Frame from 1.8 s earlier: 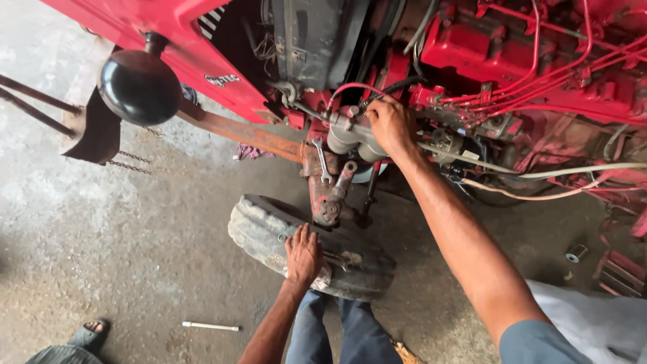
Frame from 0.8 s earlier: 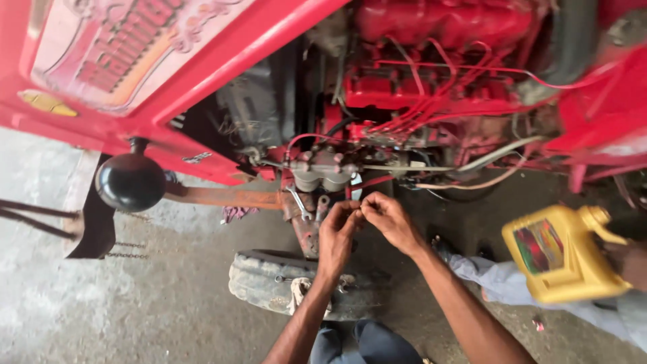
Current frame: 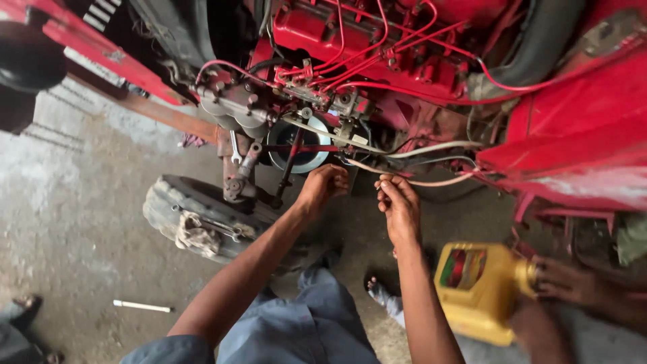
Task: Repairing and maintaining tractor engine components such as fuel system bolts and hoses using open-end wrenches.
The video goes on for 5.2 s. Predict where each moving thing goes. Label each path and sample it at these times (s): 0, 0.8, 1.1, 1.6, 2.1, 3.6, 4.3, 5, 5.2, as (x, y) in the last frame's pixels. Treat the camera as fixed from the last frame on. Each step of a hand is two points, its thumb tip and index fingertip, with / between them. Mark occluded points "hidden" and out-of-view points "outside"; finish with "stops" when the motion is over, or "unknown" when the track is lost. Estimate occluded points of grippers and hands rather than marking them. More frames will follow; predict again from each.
left hand: (337, 170)/(344, 173) (346, 154)/(351, 155) (350, 135)/(354, 136) (351, 131)/(355, 132) (351, 130)/(355, 131) (353, 131)/(357, 121) (344, 135)/(343, 121) (245, 158)/(235, 164) (244, 161)/(240, 166)
right hand: (385, 184)/(384, 179) (381, 148)/(381, 148) (382, 128)/(381, 128) (375, 126)/(376, 125) (363, 122)/(364, 119) (368, 124)/(369, 122) (353, 146)/(353, 141) (241, 173)/(242, 171) (241, 170)/(242, 167)

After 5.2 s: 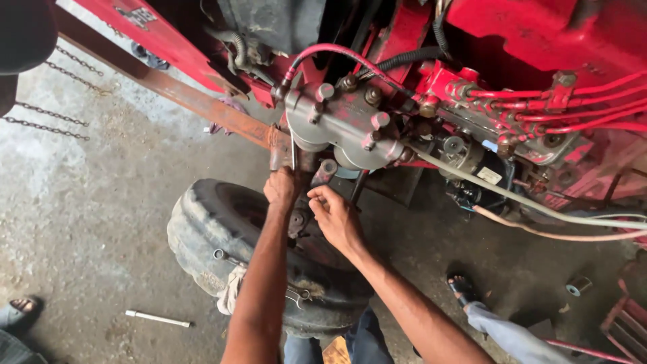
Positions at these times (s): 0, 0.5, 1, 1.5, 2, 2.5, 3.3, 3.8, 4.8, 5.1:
large silver open-end wrench: (293, 157) (326, 247) outside (633, 186) (643, 191) (628, 200) (627, 206) (626, 191) (634, 197) (628, 197)
left hand: (297, 169)/(290, 175) (326, 241)/(320, 257) (550, 194)/(531, 171) (535, 188)/(527, 176) (537, 188)/(527, 184) (535, 190)/(524, 185) (534, 189)/(525, 186) (542, 187)/(531, 188) stops
right hand: (311, 202)/(311, 195) (348, 257)/(341, 239) outside (612, 181)/(607, 169) (615, 185)/(615, 170) (601, 191)/(607, 177) (574, 186)/(580, 175) (580, 178)/(586, 171) (587, 185)/(585, 176) (580, 184)/(576, 176)

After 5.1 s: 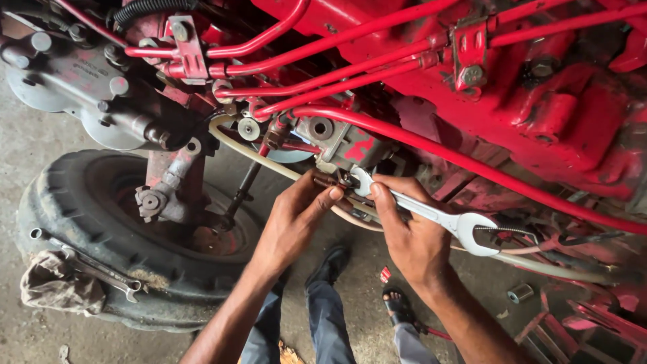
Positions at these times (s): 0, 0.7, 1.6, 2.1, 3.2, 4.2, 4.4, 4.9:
large silver open-end wrench: (423, 210) (408, 196) (448, 268) (474, 259) (472, 227) (432, 213) (434, 211) (419, 200)
left hand: (337, 190)/(343, 187) (337, 190)/(340, 187) (341, 189)/(350, 181) (330, 181)/(365, 183) (358, 206)/(316, 174) (350, 179)/(334, 177) (346, 179)/(333, 173) (328, 185)/(319, 170)
right hand: (377, 190)/(377, 181) (365, 180)/(371, 180) (394, 271)/(386, 279) (424, 240)/(411, 234) (424, 209)/(412, 201) (397, 192)/(391, 181) (397, 190)/(391, 179) (380, 185)/(375, 178)

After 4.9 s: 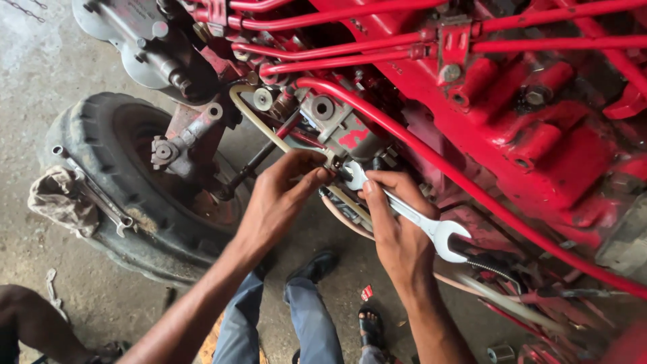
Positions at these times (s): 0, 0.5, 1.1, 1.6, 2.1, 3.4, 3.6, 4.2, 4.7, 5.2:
large silver open-end wrench: (404, 209) (421, 207) (422, 198) (416, 182) (408, 189) (358, 271) (295, 253) (169, 202) (171, 203) (178, 211)
dirty beige rag: (62, 201) (62, 201) (62, 201) (62, 201) (62, 201) (62, 201) (62, 201) (52, 219) (59, 231) (94, 258)
slim combination wrenches: (93, 189) (93, 189) (93, 189) (93, 189) (93, 189) (93, 189) (93, 189) (93, 189) (97, 176) (117, 204)
left hand: (323, 174)/(320, 160) (321, 171)/(323, 163) (324, 171)/(328, 169) (321, 168)/(329, 150) (322, 167)/(331, 148) (226, 244)/(243, 232) (161, 258)/(176, 238) (33, 222)/(46, 215) (43, 234)/(56, 224) (71, 270)/(91, 258)
right hand: (371, 186)/(369, 179) (368, 180)/(363, 171) (367, 178)/(360, 167) (363, 182)/(357, 163) (356, 185)/(353, 166) (266, 279)/(269, 253) (172, 256)/(177, 241) (94, 216)/(102, 198) (99, 214)/(113, 198) (112, 248)/(122, 240)

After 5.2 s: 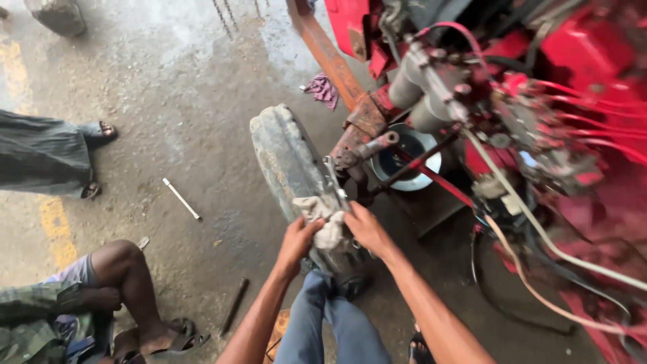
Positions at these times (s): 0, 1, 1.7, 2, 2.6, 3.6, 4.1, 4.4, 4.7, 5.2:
large silver open-end wrench: (344, 202) (343, 327) (207, 296) (200, 348) (276, 346) (276, 346) hidden hidden hidden hidden
dirty beige rag: (322, 219) (352, 339) (211, 329) (206, 323) (234, 354) outside outside outside outside outside
slim combination wrenches: (335, 185) (388, 325) (222, 310) outside (287, 343) (287, 343) hidden hidden hidden hidden
left hand: (319, 222)/(321, 218) (359, 355)/(359, 350) (211, 328)/(214, 329) (206, 331)/(202, 315) outside (422, 316)/(466, 323) outside outside outside outside
right hand: (343, 214)/(341, 211) (366, 343)/(365, 337) (214, 301)/(212, 300) outside/(206, 363) outside outside outside outside outside outside

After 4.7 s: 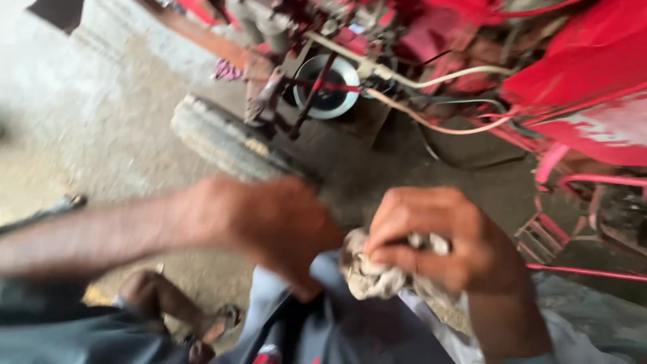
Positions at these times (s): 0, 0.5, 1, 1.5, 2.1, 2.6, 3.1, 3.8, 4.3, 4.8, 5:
dirty beige rag: (379, 268) (291, 271) (397, 99) (521, 134) outside outside outside outside outside outside (604, 100)
left hand: (304, 297)/(325, 255) (265, 248)/(311, 203) (394, 148)/(416, 84) (556, 80)/(644, 27) outside outside outside outside unknown
right hand: (376, 262)/(376, 251) (269, 272)/(262, 252) (416, 109)/(429, 65) outside outside outside outside unknown

